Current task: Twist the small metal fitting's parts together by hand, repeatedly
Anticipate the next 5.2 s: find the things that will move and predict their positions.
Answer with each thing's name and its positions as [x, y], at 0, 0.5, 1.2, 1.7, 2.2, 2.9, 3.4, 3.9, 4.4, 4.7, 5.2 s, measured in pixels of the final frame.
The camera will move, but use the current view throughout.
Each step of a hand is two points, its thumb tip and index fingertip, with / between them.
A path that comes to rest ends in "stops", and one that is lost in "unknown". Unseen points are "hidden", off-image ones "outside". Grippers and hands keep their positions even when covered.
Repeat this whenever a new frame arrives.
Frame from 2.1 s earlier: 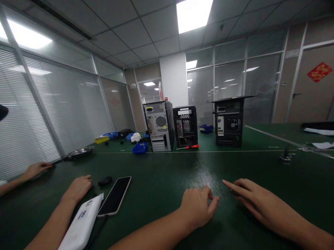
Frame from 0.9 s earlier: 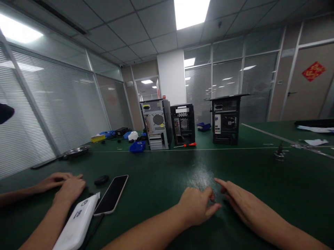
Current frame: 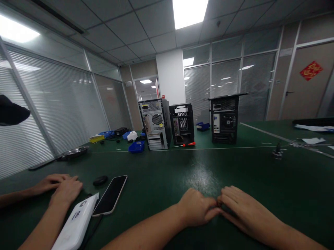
small metal fitting: hidden hidden hidden [268, 180] [268, 180] [267, 180] [266, 179] [261, 177] [214, 198] [213, 201] [229, 188]
left hand: [220, 213]/[214, 208] [219, 210]/[219, 205] [219, 215]/[216, 209] [218, 215]/[215, 210] [218, 214]/[216, 210] [218, 214]/[216, 209] [218, 214]/[217, 209] [218, 214]/[216, 209] [218, 204]/[212, 201] [220, 208]/[211, 203] [217, 204]/[208, 205]
right hand: [222, 212]/[220, 208] [226, 198]/[225, 196] [256, 171]/[253, 173] [268, 176]/[264, 169] [271, 175]/[270, 170] [271, 177]/[268, 172] [266, 172]/[265, 172] [260, 178]/[252, 165] [226, 205]/[210, 189] [225, 206]/[208, 191] [233, 199]/[220, 183]

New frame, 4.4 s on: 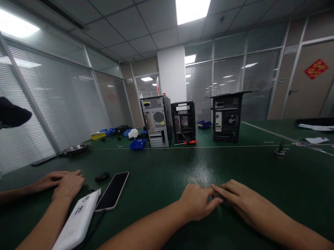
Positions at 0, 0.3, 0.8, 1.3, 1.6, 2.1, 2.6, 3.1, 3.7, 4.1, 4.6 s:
small metal fitting: [217, 196] [216, 198] [232, 186] [248, 181] [257, 179] [270, 175] [274, 174] [274, 175] [273, 172] [257, 169] hidden
left hand: [221, 201]/[214, 198] [223, 205]/[213, 200] [219, 202]/[210, 202] [225, 212]/[209, 211] [225, 211]/[208, 212] [223, 210]/[209, 212] [221, 209]/[208, 212] [221, 209]/[208, 213] [221, 210]/[209, 213] [220, 208]/[208, 211] [218, 201]/[212, 200]
right hand: [229, 202]/[212, 186] [228, 204]/[211, 188] [235, 196]/[223, 181] [224, 205]/[219, 204] [248, 174]/[246, 172] [270, 164]/[269, 166] [279, 169]/[279, 167] [277, 171]/[276, 169] [272, 177]/[270, 166] [258, 175]/[250, 159] [231, 205]/[211, 192]

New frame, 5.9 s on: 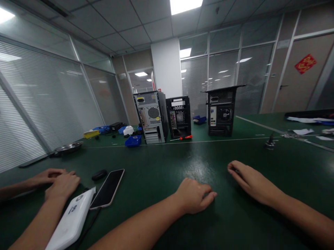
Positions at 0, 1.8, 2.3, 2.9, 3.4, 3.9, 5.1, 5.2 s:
small metal fitting: hidden [256, 168] [254, 167] [253, 170] [252, 165] [254, 169] [208, 198] [210, 194]
left hand: [215, 197]/[208, 195] [249, 230]/[234, 236] [195, 193]/[187, 199] [192, 184]/[186, 187] [179, 181]/[177, 186] [182, 181]/[179, 186] [209, 193]/[206, 195] [208, 193]/[206, 195]
right hand: [231, 173]/[229, 173] [256, 160]/[259, 163] [253, 162]/[255, 163] [253, 160]/[253, 161] [253, 161]/[253, 163] [255, 162]/[255, 165] [211, 203]/[204, 193] [212, 203]/[203, 187]

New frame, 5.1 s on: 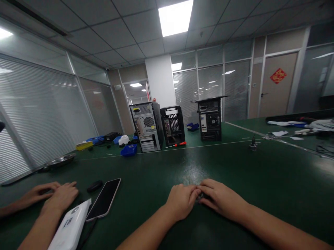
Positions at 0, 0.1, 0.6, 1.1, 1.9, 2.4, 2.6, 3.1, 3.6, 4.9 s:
small metal fitting: [200, 197] [201, 193] [206, 185] [203, 197] [238, 165] [244, 163] [241, 164] stops
left hand: [200, 191]/[198, 194] [200, 191]/[198, 194] [198, 194]/[201, 192] [202, 201]/[197, 205] [186, 190]/[180, 197] stops
right hand: [202, 199]/[196, 192] [203, 199]/[195, 187] [209, 190]/[201, 184] [205, 201]/[202, 201] [237, 158]/[235, 160] [249, 155]/[249, 153] [243, 159]/[245, 159] [239, 163]/[241, 163] [243, 162]/[246, 161] [241, 159]/[242, 158]

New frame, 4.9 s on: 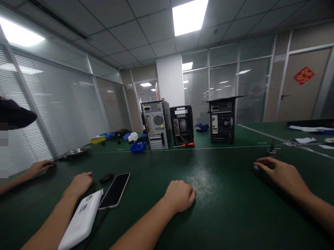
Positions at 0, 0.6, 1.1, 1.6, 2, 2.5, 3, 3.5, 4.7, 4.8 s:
small metal fitting: [257, 169] [256, 167] [255, 168] [256, 169] [257, 170] [257, 170] [254, 168] [225, 177] [207, 197] [208, 197]
left hand: [195, 191]/[188, 197] [196, 191]/[189, 197] [196, 191]/[188, 197] [196, 191]/[189, 197] [196, 191]/[188, 197] [196, 191]/[189, 197] [196, 192]/[188, 198] [199, 184]/[194, 190] [206, 204]/[203, 201] [207, 204]/[204, 201]

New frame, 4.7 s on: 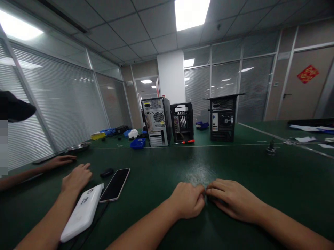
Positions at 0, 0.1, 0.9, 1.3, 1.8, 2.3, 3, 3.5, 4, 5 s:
small metal fitting: [206, 192] [206, 192] [211, 193] [226, 186] [245, 177] [263, 169] [261, 168] [261, 169] [263, 169] [260, 170]
left hand: [204, 198]/[201, 196] [205, 199]/[202, 196] [209, 197]/[205, 202] [211, 198]/[204, 204] [207, 198]/[201, 199] [202, 193]/[195, 200] [203, 193]/[195, 199] [202, 193]/[195, 199] [202, 194]/[194, 199] [195, 187]/[190, 193]
right hand: [218, 200]/[207, 197] [217, 200]/[206, 197] [215, 200]/[208, 195] [217, 188]/[215, 190] [256, 160]/[254, 164] [266, 154]/[264, 154] [262, 162]/[261, 161] [264, 161]/[264, 162] [262, 163]/[265, 165] [260, 165]/[259, 163]

